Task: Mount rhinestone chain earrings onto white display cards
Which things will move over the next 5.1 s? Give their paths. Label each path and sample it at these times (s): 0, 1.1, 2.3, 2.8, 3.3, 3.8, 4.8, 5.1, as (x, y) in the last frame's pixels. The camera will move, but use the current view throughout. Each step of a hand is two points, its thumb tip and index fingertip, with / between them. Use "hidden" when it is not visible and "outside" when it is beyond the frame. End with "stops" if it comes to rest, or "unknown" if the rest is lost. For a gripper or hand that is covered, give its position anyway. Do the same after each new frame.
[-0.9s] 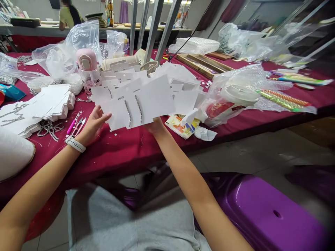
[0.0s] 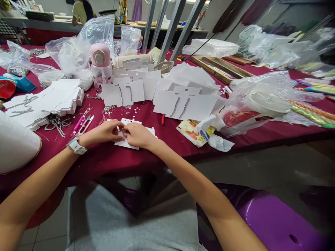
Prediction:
left hand: (124, 138)/(125, 132) (128, 134)/(124, 137) (128, 134)/(125, 138) (128, 133)/(123, 136) (127, 133)/(122, 137) (128, 132)/(125, 134) (126, 129)/(123, 134) (125, 130)/(120, 135)
right hand: (126, 136)/(125, 137) (128, 130)/(130, 129) (132, 123)/(131, 126) (126, 132)/(126, 132) (125, 131)/(125, 132) (127, 130)/(125, 131) (129, 125)/(127, 124) (125, 134)/(123, 132)

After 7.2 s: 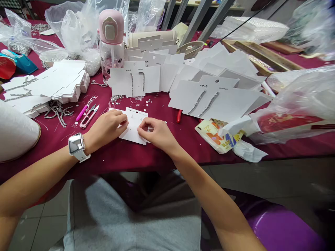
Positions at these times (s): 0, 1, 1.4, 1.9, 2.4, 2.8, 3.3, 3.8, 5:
left hand: (127, 124)/(124, 128) (133, 128)/(135, 120) (132, 127)/(130, 112) (131, 125)/(131, 110) (131, 124)/(132, 112) (129, 126)/(131, 113) (129, 126)/(129, 114) (131, 128)/(129, 114) (130, 127)/(137, 120)
right hand: (139, 131)/(141, 133) (135, 123)/(133, 126) (133, 123)/(131, 126) (136, 123)/(132, 124) (134, 124)/(131, 126) (136, 124)/(133, 126) (131, 129)/(129, 127) (130, 129)/(128, 130) (133, 128)/(130, 131)

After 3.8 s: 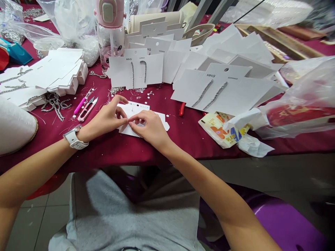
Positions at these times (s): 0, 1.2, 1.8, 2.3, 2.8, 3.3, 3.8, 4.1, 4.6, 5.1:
left hand: (130, 121)/(128, 107) (130, 120)/(137, 113) (129, 122)/(135, 111) (129, 122)/(131, 115) (129, 120)/(130, 116) (126, 121)/(130, 114) (125, 120)/(134, 114) (117, 120)/(120, 126) (123, 122)/(119, 125) (124, 126)/(119, 129)
right hand: (129, 123)/(127, 123) (132, 121)/(130, 125) (131, 122)/(129, 123) (130, 121)/(129, 124) (129, 121)/(129, 122) (131, 119)/(130, 124) (135, 123)/(134, 127) (134, 125)/(133, 129) (134, 129)/(137, 132) (140, 133)/(145, 135)

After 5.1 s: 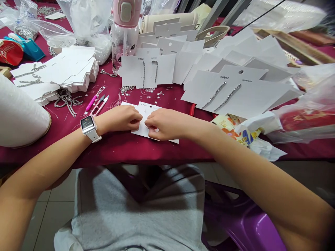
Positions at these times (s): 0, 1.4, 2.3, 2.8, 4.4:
left hand: (135, 123)/(130, 127) (134, 123)/(130, 127) (134, 118)/(130, 123) (138, 119)/(132, 123) (139, 119)/(137, 117)
right hand: (151, 131)/(156, 133) (152, 124)/(145, 127) (153, 129)/(149, 131) (191, 111)/(188, 115) (100, 97)/(91, 93)

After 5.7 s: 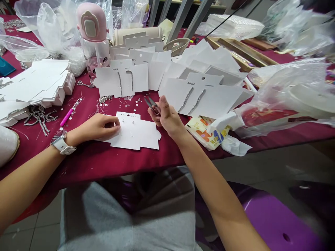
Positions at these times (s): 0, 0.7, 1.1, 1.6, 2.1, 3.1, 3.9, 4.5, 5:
pink thread snips: (154, 108) (134, 132) (134, 133) (134, 133) (139, 129) (136, 137) (153, 117) hidden hidden
left hand: (119, 129)/(116, 132) (121, 128)/(117, 132) (120, 128)/(118, 132) (121, 128)/(118, 132) (109, 114)/(107, 114) (120, 147)/(128, 142) (118, 139)/(107, 142) (125, 151)/(133, 142) (123, 151)/(133, 144)
right hand: (155, 96)/(154, 118) (136, 123)/(143, 134) (135, 124)/(141, 135) (137, 123)/(143, 133) (138, 130)/(137, 125) (143, 134)/(135, 131) (152, 118)/(153, 117) (144, 126)/(135, 126) (136, 130)/(135, 136)

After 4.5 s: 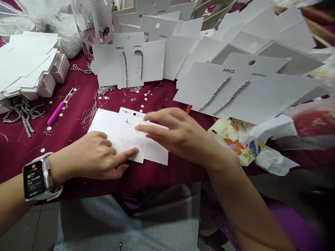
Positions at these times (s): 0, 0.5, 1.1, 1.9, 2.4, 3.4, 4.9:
left hand: (125, 164)/(137, 150) (123, 163)/(137, 152) (125, 165)/(136, 153) (122, 162)/(135, 152) (125, 141)/(133, 134) (133, 137)/(132, 136) (135, 137)/(129, 139)
right hand: (153, 130)/(140, 129) (141, 136)/(139, 141) (137, 138)/(141, 140) (155, 128)/(152, 126) (172, 128)/(181, 120) (148, 152)/(140, 150) (151, 156)/(137, 147)

